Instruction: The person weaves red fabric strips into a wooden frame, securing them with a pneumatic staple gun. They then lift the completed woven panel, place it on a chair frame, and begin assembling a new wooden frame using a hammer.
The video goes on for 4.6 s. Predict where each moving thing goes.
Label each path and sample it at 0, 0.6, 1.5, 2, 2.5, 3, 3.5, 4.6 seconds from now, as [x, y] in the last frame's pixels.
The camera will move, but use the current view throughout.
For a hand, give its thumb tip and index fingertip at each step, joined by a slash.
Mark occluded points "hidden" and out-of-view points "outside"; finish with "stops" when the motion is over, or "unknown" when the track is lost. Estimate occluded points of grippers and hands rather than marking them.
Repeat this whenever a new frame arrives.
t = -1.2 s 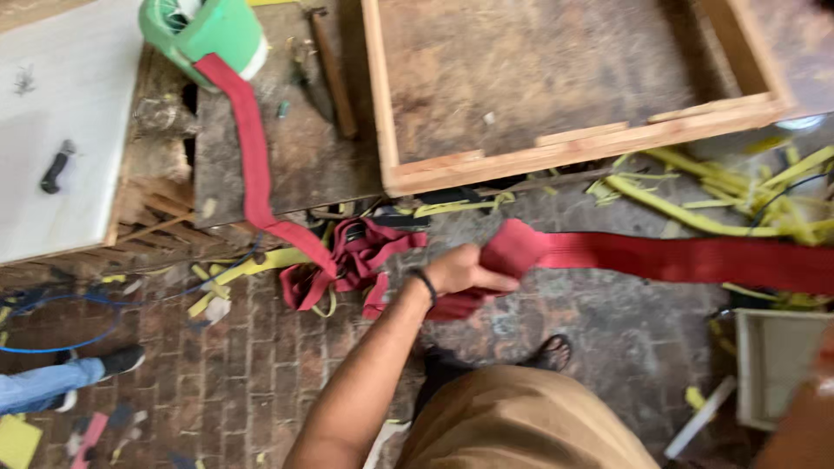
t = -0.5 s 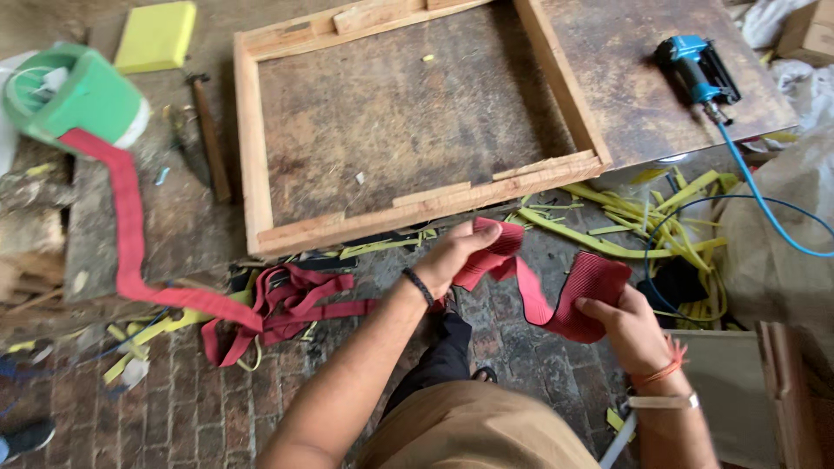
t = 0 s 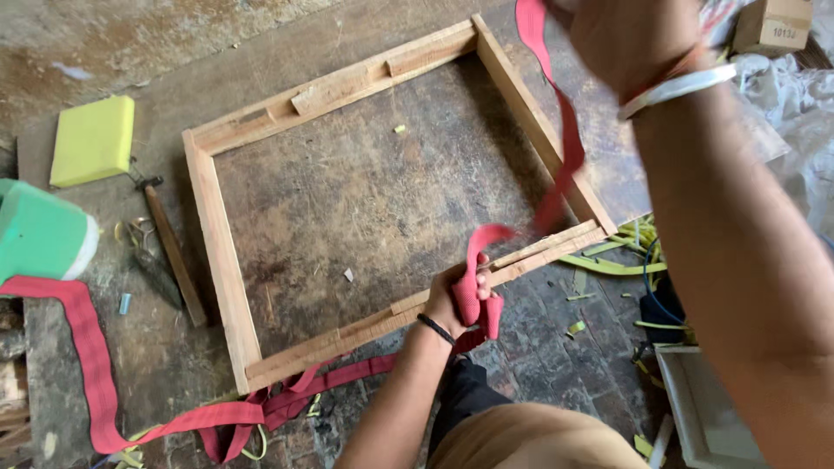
long red webbing strap: [554, 202] [510, 167] [469, 171] [520, 133] [478, 159] [502, 187] [499, 171] [519, 165]
left hand: [466, 254]/[487, 257] [538, 240]/[537, 251] [487, 183]/[488, 172] [508, 213]/[512, 211] [401, 73]/[416, 60] [487, 195]/[471, 204] [499, 142]/[496, 138] [507, 113]/[498, 94]
right hand: outside [520, 178]/[522, 181] [502, 168]/[497, 186] [529, 66]/[523, 51] [508, 211]/[504, 200] [510, 200]/[499, 188] [515, 142]/[514, 145] [514, 117]/[509, 99]

